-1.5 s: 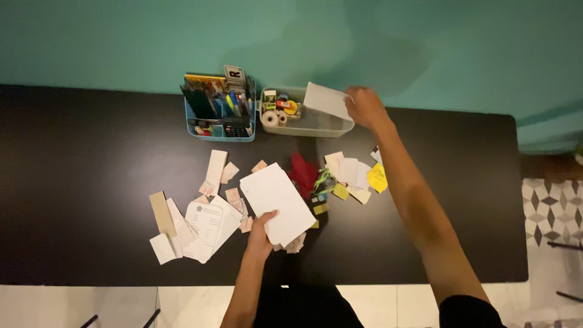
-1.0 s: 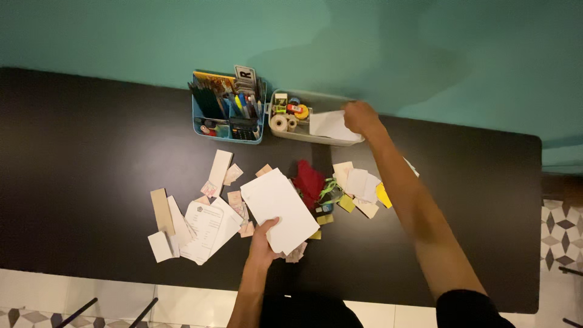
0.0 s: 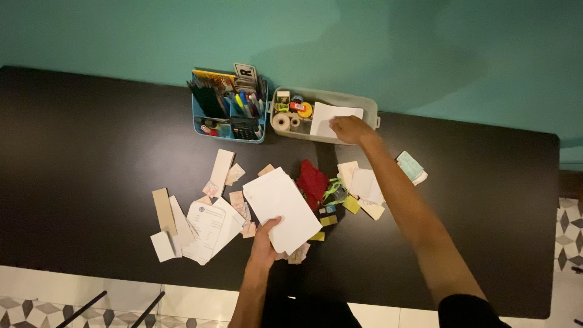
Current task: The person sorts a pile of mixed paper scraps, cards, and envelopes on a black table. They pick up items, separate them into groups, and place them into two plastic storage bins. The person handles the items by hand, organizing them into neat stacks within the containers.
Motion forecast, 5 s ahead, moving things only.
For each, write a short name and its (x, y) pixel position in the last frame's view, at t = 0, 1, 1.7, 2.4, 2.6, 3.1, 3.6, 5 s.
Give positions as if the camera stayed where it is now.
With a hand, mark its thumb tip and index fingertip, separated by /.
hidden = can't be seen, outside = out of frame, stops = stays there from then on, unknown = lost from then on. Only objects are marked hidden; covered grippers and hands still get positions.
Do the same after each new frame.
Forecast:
stack of white envelopes and papers: (282, 210) (281, 210) (290, 197) (290, 188) (290, 186) (283, 190) (274, 199) (272, 198)
white paper sheet: (334, 120) (332, 121) (314, 126) (314, 126) (314, 126) (314, 126) hidden hidden
white paper sheet: hidden hidden hidden (345, 144) (333, 151) (352, 109) (333, 127) (328, 122)
left hand: (277, 218)/(283, 213) (275, 217)/(282, 211) (275, 201)/(285, 196) (284, 192)/(289, 187) (288, 188)/(290, 184) (279, 198)/(280, 194) (268, 207)/(272, 201) (266, 206)/(270, 200)
right hand: (333, 125)/(333, 123) (323, 131)/(328, 122) (335, 118)/(333, 115) (358, 141)/(355, 139) (348, 151)/(349, 146) (370, 105)/(366, 104) (338, 115)/(337, 113) (311, 128)/(309, 113)

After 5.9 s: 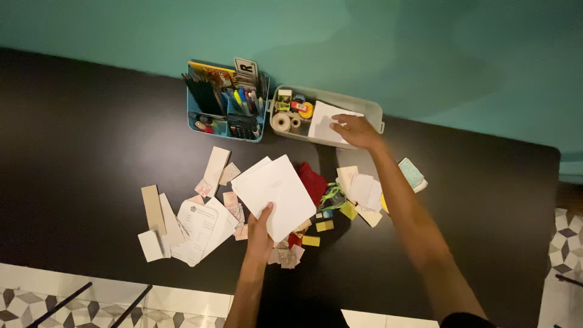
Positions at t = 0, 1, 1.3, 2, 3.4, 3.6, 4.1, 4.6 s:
stack of white envelopes and papers: (275, 197) (279, 194) (274, 200) (272, 197) (291, 192) (286, 196) (280, 201) (278, 200)
white paper sheet: (333, 123) (322, 124) hidden hidden hidden hidden hidden hidden
white paper sheet: hidden (355, 113) (338, 121) (339, 123) (320, 123) hidden hidden hidden
white paper sheet: hidden hidden hidden hidden (356, 132) (343, 117) (337, 127) (338, 123)
left hand: (270, 205)/(272, 200) (275, 201)/(277, 195) (269, 205)/(270, 198) (268, 204)/(269, 197) (280, 197)/(284, 192) (276, 200)/(281, 196) (268, 206)/(273, 200) (268, 204)/(271, 198)
right hand: (332, 126)/(334, 118) (373, 120)/(373, 112) (351, 113)/(349, 106) (326, 131)/(323, 118) (375, 122)/(374, 123) (367, 100)/(367, 97) (346, 113)/(344, 108) (341, 124)/(339, 122)

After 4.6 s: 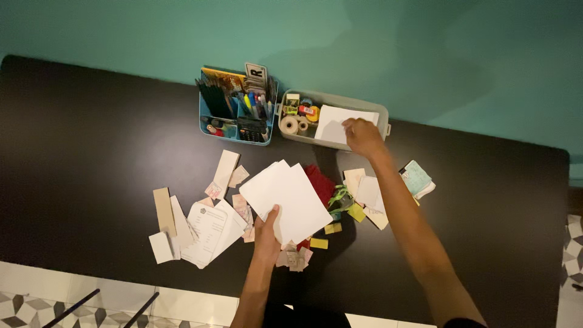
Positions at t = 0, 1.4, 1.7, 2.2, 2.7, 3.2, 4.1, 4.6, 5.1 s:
white paper sheet: hidden (350, 161) (349, 113) (344, 126) (338, 126) (342, 126) (323, 122) hidden hidden
white paper sheet: hidden hidden hidden hidden hidden hidden (355, 132) (346, 127) (341, 128)
right hand: (348, 127)/(346, 124) (366, 157)/(366, 154) (374, 106)/(373, 102) (354, 123)/(356, 118) (337, 132)/(336, 131) (340, 133)/(347, 140) (376, 120)/(376, 117) (359, 111)/(359, 107) (356, 117)/(352, 113)

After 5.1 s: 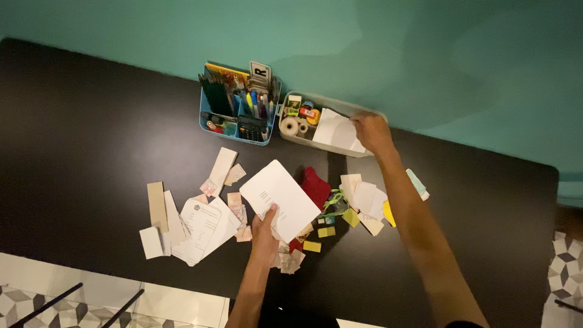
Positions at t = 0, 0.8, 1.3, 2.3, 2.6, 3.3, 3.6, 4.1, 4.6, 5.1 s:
stack of white envelopes and papers: (280, 200) (282, 199) (285, 194) (335, 196) (350, 201) (375, 194) (371, 199) (369, 203) (338, 188) (317, 190)
white envelope with a logo: hidden hidden hidden (295, 207) (299, 213) (337, 185) (329, 194) (319, 187) (311, 188) hidden
pink note pad: hidden hidden hidden (267, 204) (273, 205) (289, 190) (282, 183) stops
left hand: (273, 207)/(276, 202) (266, 202)/(280, 196) (283, 202)/(283, 194) (284, 204)/(289, 199) (289, 208)/(289, 198) (289, 187)/(282, 178) (314, 182)/(299, 157) (322, 185)/(321, 181) (306, 179)/(312, 173) (307, 182)/(309, 174)
right hand: (356, 121)/(352, 117) (343, 135)/(343, 136) (303, 193)/(305, 180) (350, 182)/(345, 181) (366, 182)/(361, 182) (398, 180)/(392, 180) (394, 185)/(387, 187) (391, 188)/(384, 192) (365, 182)/(357, 185) (332, 196)/(326, 189)

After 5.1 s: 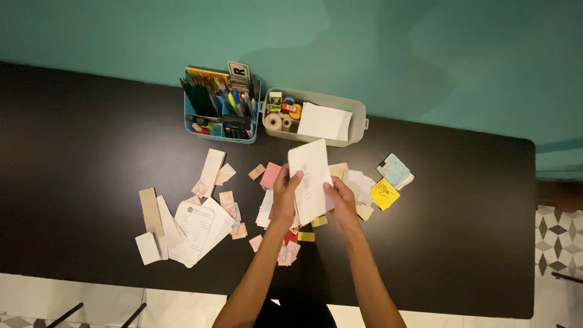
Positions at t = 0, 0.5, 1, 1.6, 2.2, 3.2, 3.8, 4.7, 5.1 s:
stack of white envelopes and papers: (311, 180) (306, 187) (324, 180) (336, 175) (323, 176) (327, 113) (328, 120) stops
left hand: (299, 173)/(301, 166) (292, 170)/(300, 158) (301, 175)/(310, 173) (316, 198)/(323, 192) (303, 170)/(302, 164) (297, 112)/(293, 107) (305, 118)/(299, 113) (302, 120)/(294, 115) (298, 117)/(293, 117)
right hand: (325, 185)/(319, 180) (323, 191)/(318, 187) (344, 182)/(342, 177) (359, 169)/(358, 164) (346, 174)/(345, 164) (379, 109)/(377, 103) (395, 148)/(391, 145) (345, 125)/(340, 121) (334, 127)/(331, 121)

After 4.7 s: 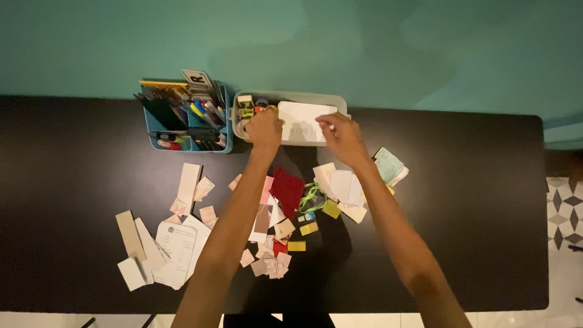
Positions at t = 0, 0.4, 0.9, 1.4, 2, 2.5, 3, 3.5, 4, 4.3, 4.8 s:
small white card: (132, 274) (132, 274) (132, 274) (132, 274) (132, 274) (134, 245) (141, 249) (123, 248) (128, 233) stops
plain white envelope: (200, 232) (200, 232) (200, 232) (200, 232) (200, 232) (209, 228) (235, 226) (255, 228) (256, 228) (239, 245) (235, 247)
white paper slip: hidden hidden hidden hidden hidden hidden hidden (233, 240) (233, 240) (218, 238) (229, 214)
left hand: (282, 121)/(273, 117) (277, 118)/(272, 119) (265, 129)/(264, 126) (187, 241)/(177, 233) (198, 234)/(167, 219) (194, 236)/(158, 217) (175, 246)/(146, 237) (132, 246)/(138, 245) (162, 238)/(143, 228) (214, 231)/(205, 214) (208, 236)/(210, 222)
right hand: (323, 124)/(319, 120) (316, 125)/(313, 119) (313, 126)/(308, 118) (299, 191)/(293, 185) (218, 234)/(230, 210) (219, 239)/(238, 208) (261, 215)/(269, 208) (288, 221)/(293, 214) (292, 223)/(289, 220) (282, 231)/(278, 224) (266, 237)/(272, 227)

